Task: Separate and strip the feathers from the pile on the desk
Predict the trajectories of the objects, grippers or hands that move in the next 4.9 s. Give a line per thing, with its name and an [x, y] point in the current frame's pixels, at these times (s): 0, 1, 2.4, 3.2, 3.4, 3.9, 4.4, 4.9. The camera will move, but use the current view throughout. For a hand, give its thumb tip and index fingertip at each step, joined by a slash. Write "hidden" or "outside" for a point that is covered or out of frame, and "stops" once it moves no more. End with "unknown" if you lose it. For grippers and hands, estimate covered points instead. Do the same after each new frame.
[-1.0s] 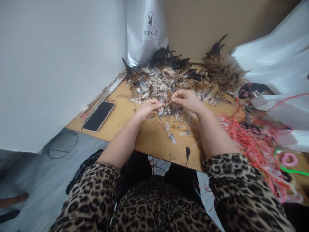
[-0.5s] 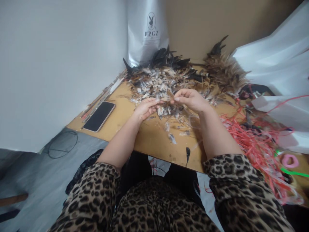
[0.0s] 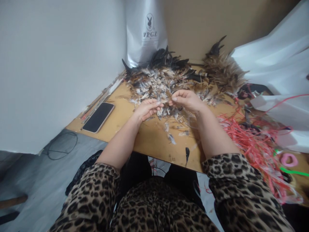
right hand: [173, 98]/[172, 99] [161, 99]/[165, 102] [165, 111]/[167, 112] [162, 100]/[165, 103] [162, 100]/[165, 103] [163, 99]/[165, 103] [167, 111]/[170, 112] [165, 98]/[169, 100]

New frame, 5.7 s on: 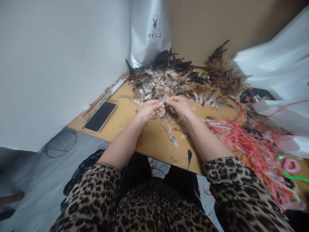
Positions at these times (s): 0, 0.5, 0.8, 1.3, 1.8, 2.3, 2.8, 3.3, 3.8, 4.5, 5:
small bunch of brown and white feathers: [163, 99] [158, 96] [159, 97] [163, 99] [163, 100] [162, 98] [163, 99] [163, 99] [163, 99] [164, 99] [155, 92]
left hand: [163, 104]/[163, 104] [161, 101]/[160, 102] [161, 102]/[161, 102] [163, 105]/[164, 105] [164, 105]/[164, 105] [164, 104]/[164, 104] [164, 105]/[165, 106] [165, 106]/[165, 105] [166, 106]/[166, 106] [167, 107]/[167, 108] [158, 98]/[158, 99]
right hand: [165, 100]/[167, 103] [164, 111]/[165, 112] [168, 100]/[171, 102] [167, 101]/[168, 103] [166, 102]/[167, 104] [164, 102]/[168, 104] [164, 101]/[168, 104] [164, 100]/[170, 104] [165, 101]/[167, 104] [164, 102]/[168, 104] [166, 104]/[167, 105]

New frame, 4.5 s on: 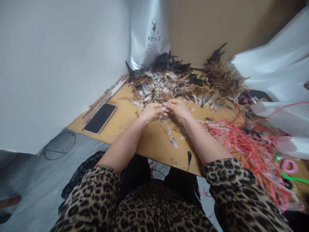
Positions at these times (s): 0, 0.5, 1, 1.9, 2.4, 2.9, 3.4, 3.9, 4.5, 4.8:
small bunch of brown and white feathers: [164, 101] [155, 94] [154, 95] [163, 101] [163, 101] [163, 101] [158, 99] [154, 96] [159, 98] [160, 100]
left hand: [167, 109]/[167, 109] [158, 100]/[158, 101] [156, 100]/[156, 100] [164, 106]/[164, 107] [164, 108]/[164, 109] [163, 106]/[164, 108] [161, 104]/[161, 106] [157, 100]/[156, 102] [161, 105]/[161, 105] [161, 105]/[161, 104]
right hand: [164, 104]/[167, 106] [165, 106]/[167, 106] [164, 114]/[165, 115] [165, 102]/[167, 104] [165, 102]/[167, 105] [164, 102]/[167, 105] [167, 99]/[167, 103] [161, 116]/[162, 117] [165, 103]/[168, 104] [162, 104]/[165, 106]

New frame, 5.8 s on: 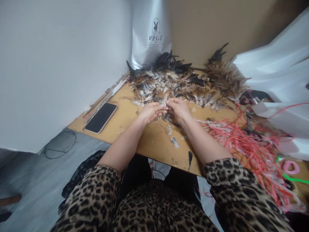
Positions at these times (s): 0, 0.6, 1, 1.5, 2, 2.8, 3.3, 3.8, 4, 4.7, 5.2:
small bunch of brown and white feathers: [164, 101] [163, 100] [164, 99] [157, 92] [154, 91] [162, 99] [162, 99] [161, 99] [161, 99] [162, 99] [160, 98]
left hand: [165, 105]/[165, 107] [166, 106]/[165, 107] [166, 107]/[166, 108] [161, 101]/[161, 102] [157, 99]/[158, 99] [164, 105]/[164, 105] [165, 106]/[164, 107] [164, 105]/[164, 106] [164, 104]/[163, 106] [166, 106]/[165, 108] [164, 104]/[164, 104]
right hand: [165, 101]/[167, 103] [165, 101]/[167, 103] [165, 102]/[167, 103] [165, 101]/[165, 104] [159, 116]/[161, 117] [166, 102]/[167, 103] [165, 102]/[166, 104] [165, 103]/[167, 104] [165, 102]/[166, 104] [166, 103]/[167, 104] [164, 105]/[165, 106]

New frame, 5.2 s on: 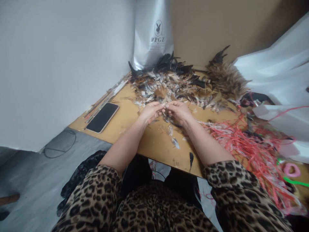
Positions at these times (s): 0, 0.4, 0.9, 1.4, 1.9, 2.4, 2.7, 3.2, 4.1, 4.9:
small bunch of brown and white feathers: [162, 99] [165, 98] [157, 91] [155, 90] [161, 96] [159, 96] [159, 96] [167, 99] [163, 96] [161, 96]
left hand: [166, 105]/[166, 105] [167, 105]/[167, 107] [161, 99]/[161, 101] [159, 99]/[159, 99] [163, 103]/[164, 103] [162, 102]/[163, 102] [162, 102]/[163, 102] [167, 106]/[168, 107] [164, 102]/[164, 105] [163, 103]/[164, 104]
right hand: [166, 105]/[167, 107] [168, 104]/[169, 105] [167, 106]/[168, 108] [165, 108]/[167, 111] [172, 102]/[173, 104] [173, 102]/[172, 104] [172, 106]/[172, 108] [172, 103]/[173, 105] [183, 99]/[183, 102] [179, 99]/[180, 101]

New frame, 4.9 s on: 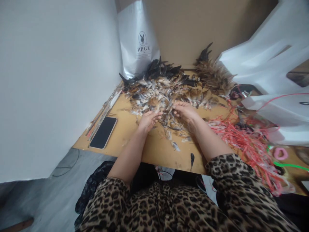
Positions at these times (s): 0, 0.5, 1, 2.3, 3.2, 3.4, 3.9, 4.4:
left hand: [158, 111]/[159, 113] [160, 113]/[161, 113] [161, 114]/[161, 114] [163, 115]/[164, 115] [162, 114]/[163, 115] [164, 115]/[164, 116] [162, 114]/[163, 116] [158, 111]/[159, 112]
right hand: [172, 107]/[174, 107] [169, 110]/[171, 111] [167, 110]/[167, 110] [169, 108]/[169, 108] [164, 112]/[166, 114] stops

